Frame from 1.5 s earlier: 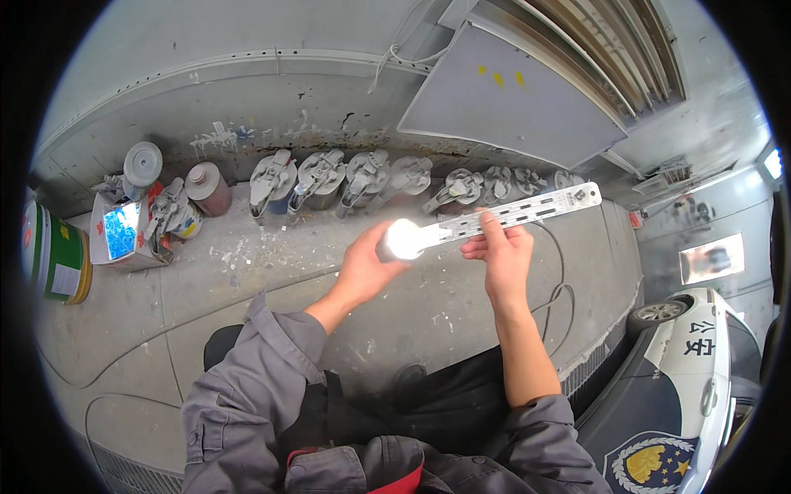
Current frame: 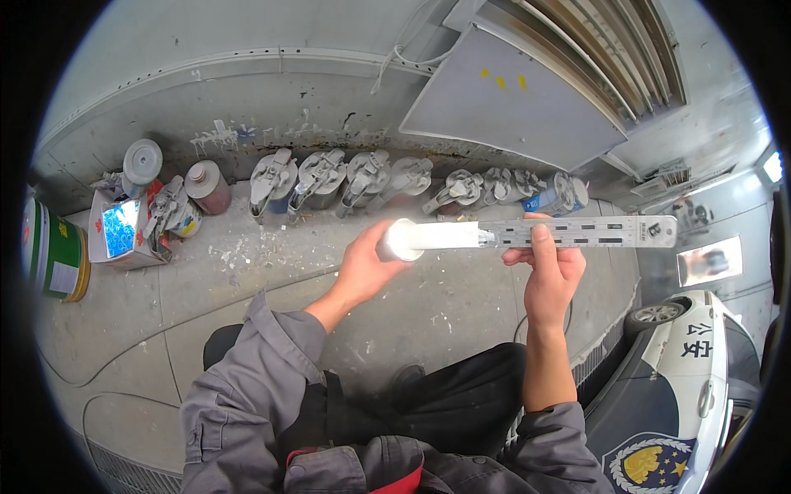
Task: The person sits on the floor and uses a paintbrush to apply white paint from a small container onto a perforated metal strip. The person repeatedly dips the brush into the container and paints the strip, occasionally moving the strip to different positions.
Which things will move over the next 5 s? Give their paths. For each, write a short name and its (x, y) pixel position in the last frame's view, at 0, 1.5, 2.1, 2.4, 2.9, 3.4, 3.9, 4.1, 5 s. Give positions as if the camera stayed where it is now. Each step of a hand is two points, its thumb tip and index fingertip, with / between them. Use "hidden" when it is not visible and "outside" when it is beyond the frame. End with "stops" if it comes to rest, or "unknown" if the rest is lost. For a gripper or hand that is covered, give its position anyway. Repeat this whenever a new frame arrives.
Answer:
small cup of white paint: (398, 241) (410, 249) (418, 268) (417, 264) (407, 238) (401, 231) (410, 238) (405, 236) (404, 234)
perforated metal mixing strip: (544, 232) (498, 231) (548, 233) (524, 221) (519, 234) (519, 224) (515, 210) (508, 212) (518, 209)
left hand: (407, 264)/(394, 220) (414, 274)/(407, 230) (413, 296)/(422, 251) (412, 293)/(420, 246) (411, 261)/(400, 219) (410, 254)/(390, 212) (415, 261)/(404, 220) (412, 260)/(400, 219) (412, 258)/(397, 218)
right hand: (538, 227)/(524, 217) (439, 248)/(429, 235) (492, 263)/(478, 253) (478, 246)/(468, 235) (477, 235)/(471, 225) (482, 221)/(475, 213) (466, 221)/(462, 214) (469, 216)/(460, 217) (485, 210)/(474, 211)

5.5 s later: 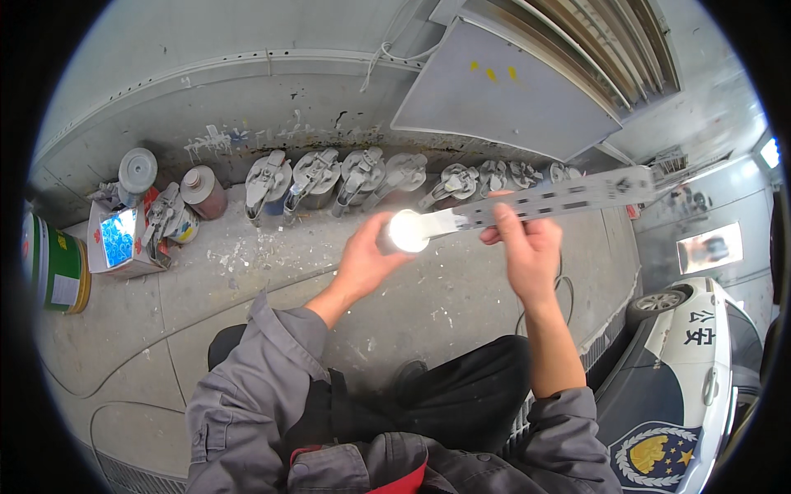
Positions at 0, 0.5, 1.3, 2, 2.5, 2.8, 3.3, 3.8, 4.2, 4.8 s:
perforated metal mixing strip: (534, 204) (516, 207) (530, 189) hidden hidden hidden hidden hidden hidden hidden
right hand: (497, 207)/(488, 199) (514, 199)/(501, 198) (477, 200)/(467, 193) unknown

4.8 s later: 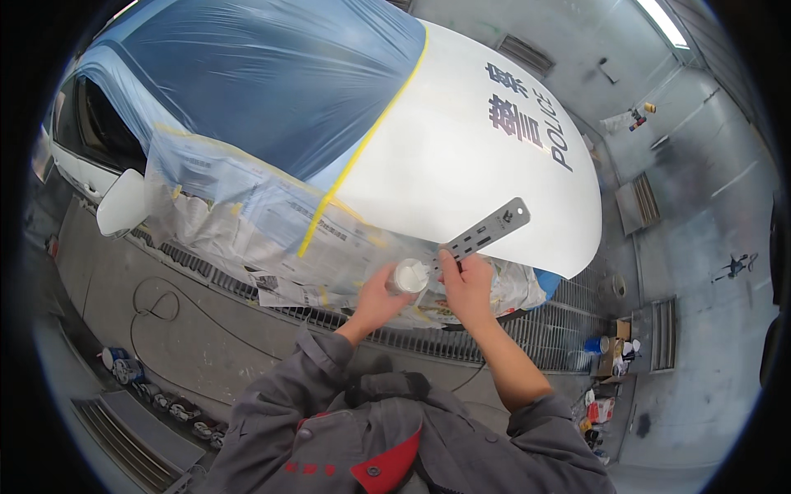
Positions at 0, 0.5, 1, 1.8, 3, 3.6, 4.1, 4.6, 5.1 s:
small cup of white paint: (409, 277) (401, 272) (394, 262) (393, 260) (350, 270) (165, 362) (141, 445) (153, 454) (206, 426)
perforated metal mixing strip: (477, 236) (495, 256) (473, 266) (463, 261) (446, 236) (118, 373) (89, 422) (104, 436) (168, 426)
left hand: (412, 296)/(401, 265) (407, 289)/(397, 260) (397, 280)/(390, 253) (397, 278)/(391, 251) (362, 287)/(345, 259) (177, 374)/(156, 356) (148, 445)/(136, 446) (156, 448)/(155, 461) (205, 419)/(205, 432)
right hand: (443, 252)/(443, 250) (499, 249)/(489, 250) (489, 263)/(472, 262) (481, 258)/(464, 259) (442, 231)/(420, 233) (125, 390)/(118, 392) (104, 442)/(108, 440) (119, 450)/(124, 450) (179, 431)/(182, 430)

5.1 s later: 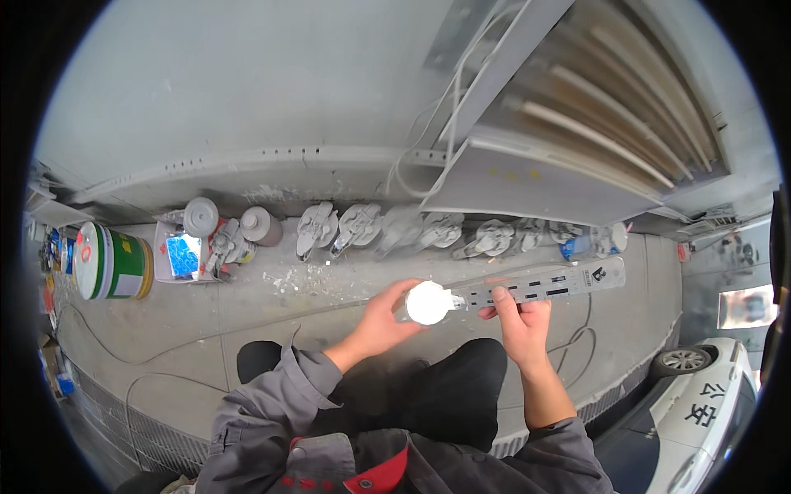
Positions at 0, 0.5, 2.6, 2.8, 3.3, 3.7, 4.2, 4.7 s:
small cup of white paint: (424, 304) (405, 301) (370, 286) (382, 281) (396, 282) stops
perforated metal mixing strip: (534, 287) (496, 275) (453, 237) (462, 234) (474, 238) (471, 242) stops
tinter can with grey pouring lid: (358, 228) (358, 228) (500, 352) (462, 322) (394, 326) (375, 325) (374, 322) (368, 324)
left hand: (427, 327)/(424, 283) (406, 323)/(405, 285) (376, 303)/(368, 268) (384, 302)/(375, 266) (398, 302)/(385, 265) (399, 304)/(388, 271) stops
right hand: (499, 288)/(489, 289) (456, 291)/(453, 283) (476, 329)/(506, 331) (491, 308)/(509, 326) (422, 311)/(471, 327) (401, 308)/(455, 323) (407, 307)/(461, 321) (400, 309)/(461, 326)

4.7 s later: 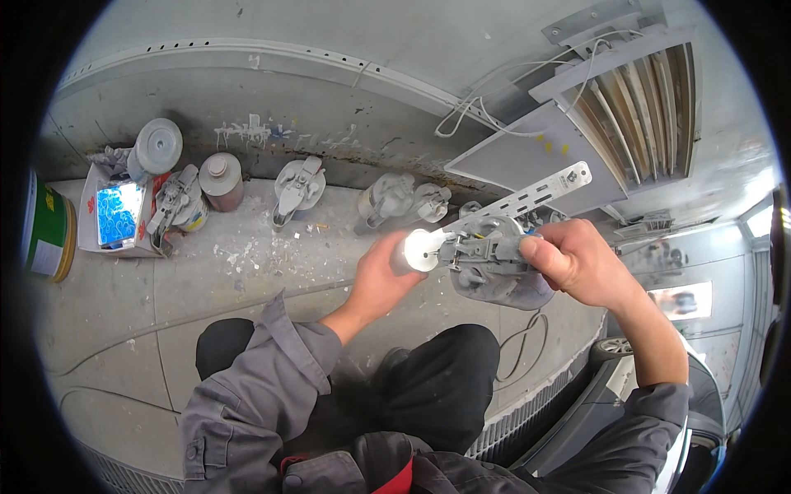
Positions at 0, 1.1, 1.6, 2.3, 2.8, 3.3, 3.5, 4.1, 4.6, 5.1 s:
small cup of white paint: (417, 252) (400, 247) (403, 249) (378, 230) (314, 242) (323, 245) (373, 245) (416, 255) (427, 259) (435, 266)
perforated metal mixing strip: (512, 204) (499, 189) (504, 189) (479, 145) (404, 103) (422, 148) (486, 185) (532, 221) (610, 266) (558, 244)
tinter can with grey pouring lid: (497, 263) (475, 280) (468, 283) (438, 291) (345, 205) (350, 192) stops
left hand: (423, 274)/(409, 235) (405, 271)/(389, 230) (412, 274)/(395, 230) (388, 255)/(366, 211) (334, 270)/(303, 221) (343, 274)/(319, 225) (380, 273)/(366, 225) (419, 277)/(410, 236) (430, 282)/(425, 240) (435, 291)/(435, 248)
right hand: (518, 246)/(551, 270) (551, 267)/(512, 281) (541, 270)/(498, 284) (455, 269)/(443, 292) (339, 229)/(328, 227) (358, 228)/(354, 224) (493, 213)/(473, 202) (478, 236)/(471, 222) (549, 266)/(542, 251) (516, 252)/(508, 245)

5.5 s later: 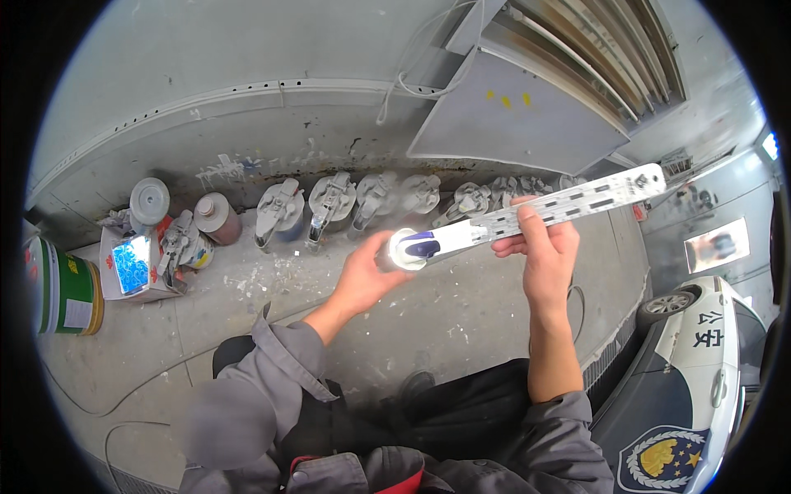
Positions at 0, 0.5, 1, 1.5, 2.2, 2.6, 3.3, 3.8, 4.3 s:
perforated metal mixing strip: (539, 212) (528, 215) (549, 222) (517, 216) (522, 221) (525, 217) (521, 214) (538, 227) (536, 217)
right hand: (525, 207)/(511, 203) (476, 226)/(469, 222) (538, 215)/(524, 209) (489, 215)/(478, 213) (474, 227)/(465, 226) (526, 208)/(513, 206) (487, 216)/(475, 217) (482, 232)/(476, 228) (495, 218)/(484, 217)

